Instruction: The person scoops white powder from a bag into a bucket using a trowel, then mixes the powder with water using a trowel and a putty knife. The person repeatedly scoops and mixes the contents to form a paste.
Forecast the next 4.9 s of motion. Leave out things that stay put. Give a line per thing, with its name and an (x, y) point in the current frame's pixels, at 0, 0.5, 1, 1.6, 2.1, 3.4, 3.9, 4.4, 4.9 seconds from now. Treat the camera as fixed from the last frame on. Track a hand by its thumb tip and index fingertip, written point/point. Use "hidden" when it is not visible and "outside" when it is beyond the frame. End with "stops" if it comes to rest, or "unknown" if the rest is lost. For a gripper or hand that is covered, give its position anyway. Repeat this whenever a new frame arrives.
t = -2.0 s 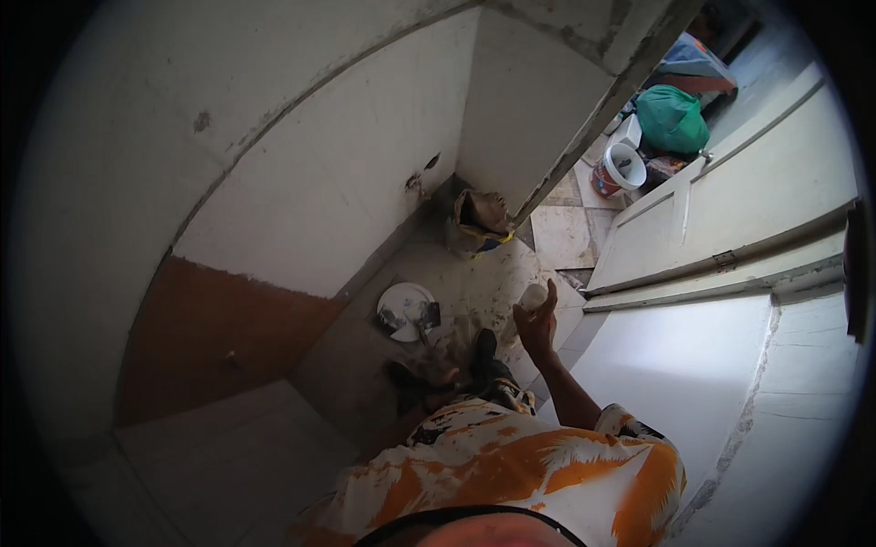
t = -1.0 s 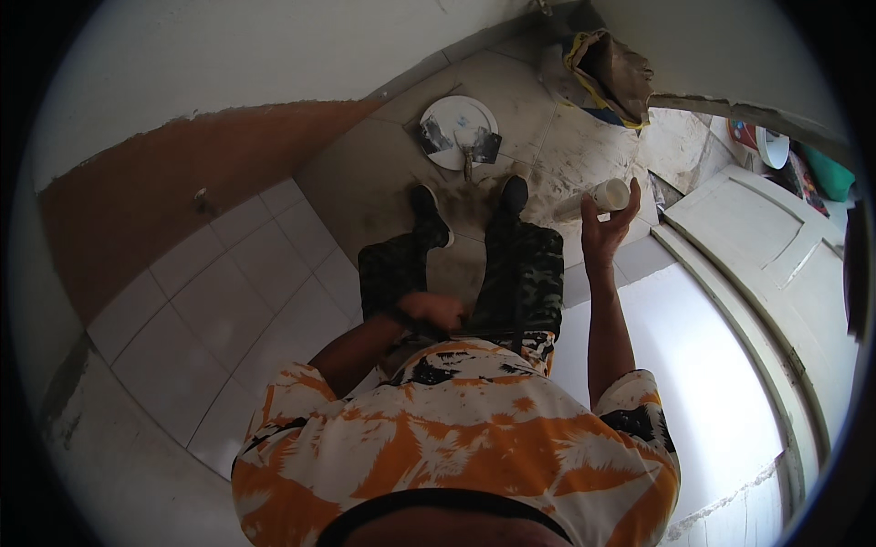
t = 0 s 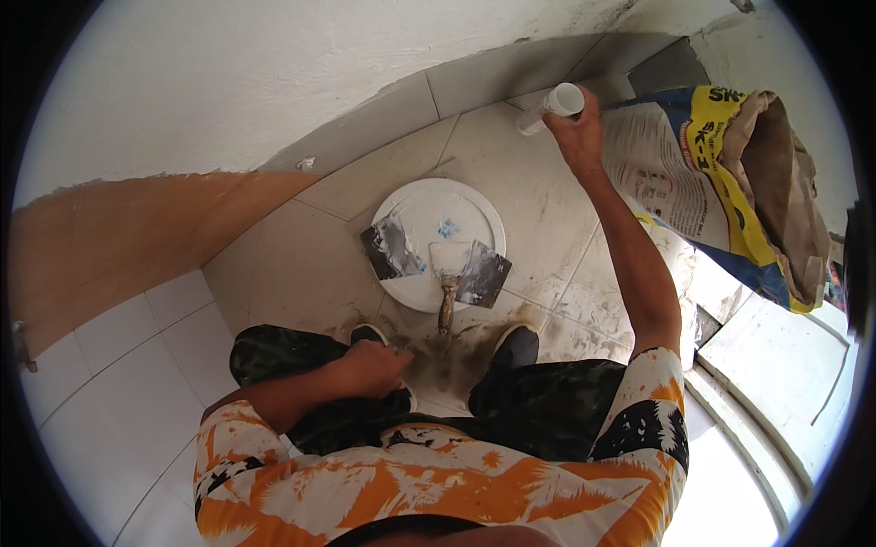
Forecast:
white plastic tube with yellow print: (550, 108) (535, 89) (526, 91) (557, 82) (552, 82) (552, 88) stops
yellow and blue paper powder bag: (712, 185) (712, 185) (712, 185) (712, 185) (712, 185) (712, 185) (712, 185) (718, 159) (758, 287)
left hand: (402, 387)/(411, 362) (412, 367)/(421, 334) (419, 358)/(427, 323) (416, 355)/(421, 322) (414, 356)/(420, 320) (411, 355)/(420, 318) (400, 280)/(398, 243) (591, 144)/(582, 106) (450, 247)/(447, 223)
right hand: (543, 111)/(571, 87) (526, 97)/(567, 66) (519, 89)/(563, 59) (545, 82)/(571, 68) (536, 89)/(592, 69) (531, 86)/(597, 67) (592, 208)/(644, 197) (762, 205)/(770, 207) (838, 364)/(841, 352)

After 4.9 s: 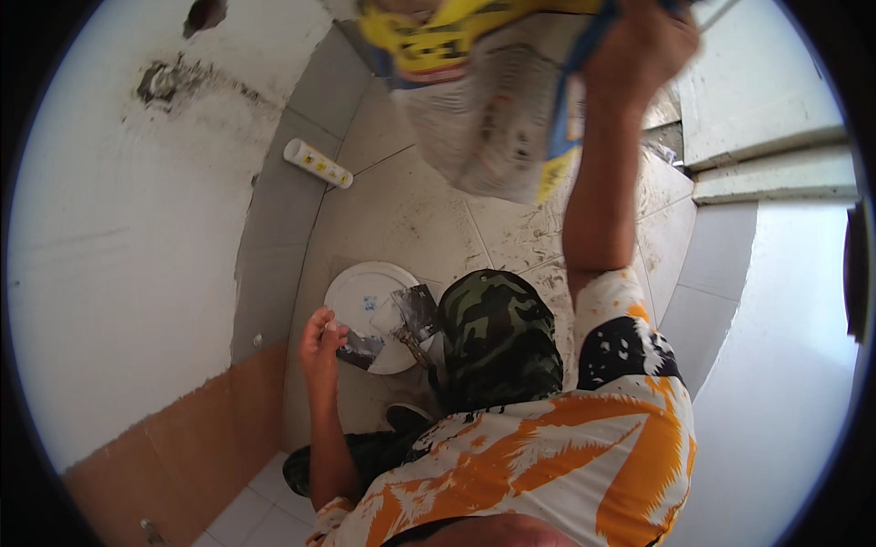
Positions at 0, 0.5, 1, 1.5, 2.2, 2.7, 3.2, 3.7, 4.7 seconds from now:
yellow and blue paper powder bag: (486, 89) (637, 66) (631, 77) (630, 82) (629, 86) (625, 92) (625, 92) (625, 92) (650, 122)
flat rectangular metal scraper: (418, 310) (418, 310) (418, 310) (418, 310) (418, 310) (418, 310) (420, 310) (417, 309) (453, 335)
left hand: (331, 326)/(327, 312) (363, 322)/(359, 309) (373, 317)/(369, 306) (368, 321)/(365, 309) (389, 328)/(385, 316) (306, 274)/(306, 267) (351, 356)/(352, 367) (368, 355)/(380, 356) (610, 114)/(579, 69)
right hand: outside (723, 27)/(729, 15) (715, 79)/(706, 66) (714, 74)/(714, 64) (716, 75)/(719, 73) (521, 143)/(518, 101) (446, 297)/(454, 284) (433, 284)/(444, 272) (660, 208)/(658, 196)

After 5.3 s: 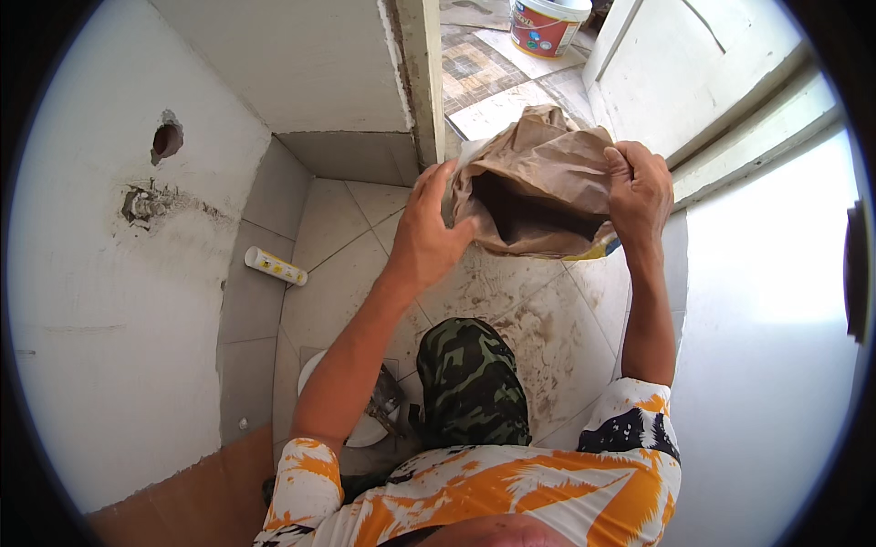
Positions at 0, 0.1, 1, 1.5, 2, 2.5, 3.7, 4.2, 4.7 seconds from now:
yellow and blue paper powder bag: (537, 189) (537, 182) (537, 190) (517, 195) (517, 186) (529, 187) (510, 205) (507, 200) (506, 214)
left hand: (466, 207)/(454, 164) (477, 187)/(468, 161) (461, 184)/(465, 184) (443, 151)/(460, 153) (479, 204)/(457, 174) (482, 239)/(484, 189) (474, 193)/(431, 191) (469, 236)/(472, 214) (485, 194)/(461, 170)
right hand: (609, 152)/(615, 151) (611, 153)/(618, 155) (618, 204)/(615, 185) (584, 228)/(577, 205) (545, 170)/(553, 152) (559, 128)/(549, 121) (566, 223)/(580, 179) (528, 169)/(520, 162) (522, 164)/(523, 173)

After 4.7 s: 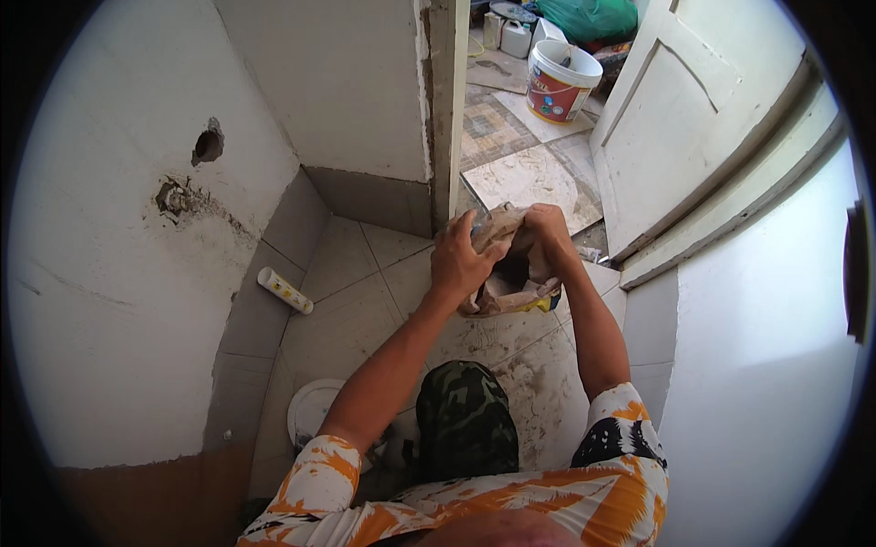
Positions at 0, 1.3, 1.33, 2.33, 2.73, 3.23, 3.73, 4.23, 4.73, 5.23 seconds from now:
yellow and blue paper powder bag: (511, 265) (515, 250) (518, 249) (522, 243) stops
putty knife with wooden handle: hidden hidden hidden (340, 438) (346, 438) (351, 442) (306, 452) (302, 435) (287, 441) (285, 421)
flat rectangular metal scraper: (370, 427) (370, 427) (370, 427) (370, 427) (370, 427) (369, 420) (373, 418) (377, 420) (383, 414) (373, 391)
left hand: (492, 243)/(472, 220) (516, 317)/(509, 312) (517, 317)/(511, 311) (415, 247)/(419, 228) (369, 434)/(355, 446) (382, 454)/(372, 459) (332, 471)/(319, 468) (314, 458)/(305, 450) (294, 460)/(285, 451) (285, 440)/(277, 428)
right hand: (529, 218)/(529, 227) (543, 207)/(527, 181) (543, 205)/(527, 178) (550, 232)/(553, 200) (404, 323)/(394, 315) (391, 404)/(396, 398) (397, 398)/(400, 396) (400, 405)/(405, 404) (405, 395)/(408, 395) (387, 370)/(387, 372)

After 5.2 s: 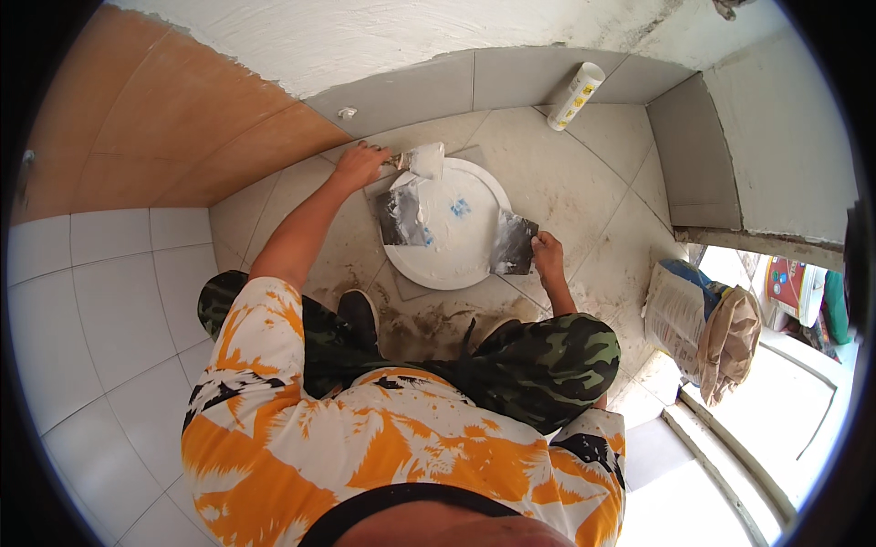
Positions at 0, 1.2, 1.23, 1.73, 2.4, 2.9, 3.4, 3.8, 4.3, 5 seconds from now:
yellow and blue paper powder bag: (704, 325) (704, 325) (704, 325) (702, 319) (699, 334) (728, 242) (680, 151) (693, 260) (673, 346) (751, 409)
left hand: (379, 170)/(386, 154) (489, 177)/(501, 156) (514, 186)/(529, 165) (687, 397)/(707, 383) (732, 315)/(735, 309) (814, 222)/(818, 196) unknown
right hand: (533, 239)/(530, 240) (660, 382)/(668, 398) (664, 383)/(673, 399) (666, 354)/(678, 355) (710, 384)/(713, 369) (773, 325)/(775, 308) (836, 282)/(834, 259) (789, 347)/(791, 324) (727, 412)/(735, 390) (757, 468)/(765, 452)

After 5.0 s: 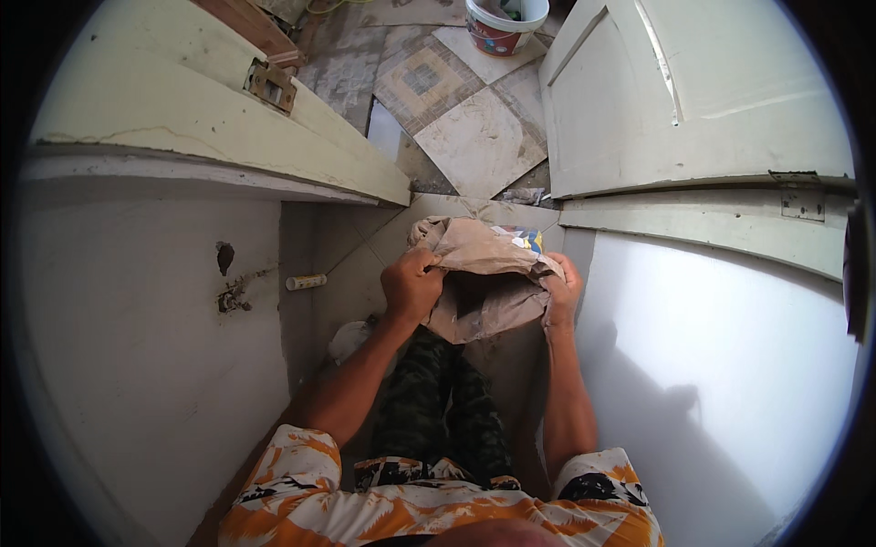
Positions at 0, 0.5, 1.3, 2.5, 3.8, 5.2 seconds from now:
yellow and blue paper powder bag: (482, 278) (468, 178) (465, 151) (476, 131) stops
round white bucket lid: (350, 342) (350, 342) (350, 342) (350, 342) (350, 342) (416, 270)
putty knife with wooden handle: hidden hidden hidden hidden (328, 375) (388, 329)
flat rectangular metal scraper: (376, 340) (376, 340) (376, 340) (376, 340) (374, 352) (438, 262)
flat rectangular metal scraper: (355, 388) (355, 388) (355, 388) (355, 388) (355, 388) (384, 298)
left hand: (436, 268)/(431, 265) (424, 156)/(430, 148) (461, 112)/(466, 105) (335, 327)/(341, 321) (327, 381)/(322, 376) (397, 342)/(398, 329)
right hand: (544, 280)/(540, 260) (516, 208)/(518, 186) (492, 166)/(496, 161) (424, 226)/(418, 219) (375, 342)/(376, 327) (437, 241)/(437, 235)

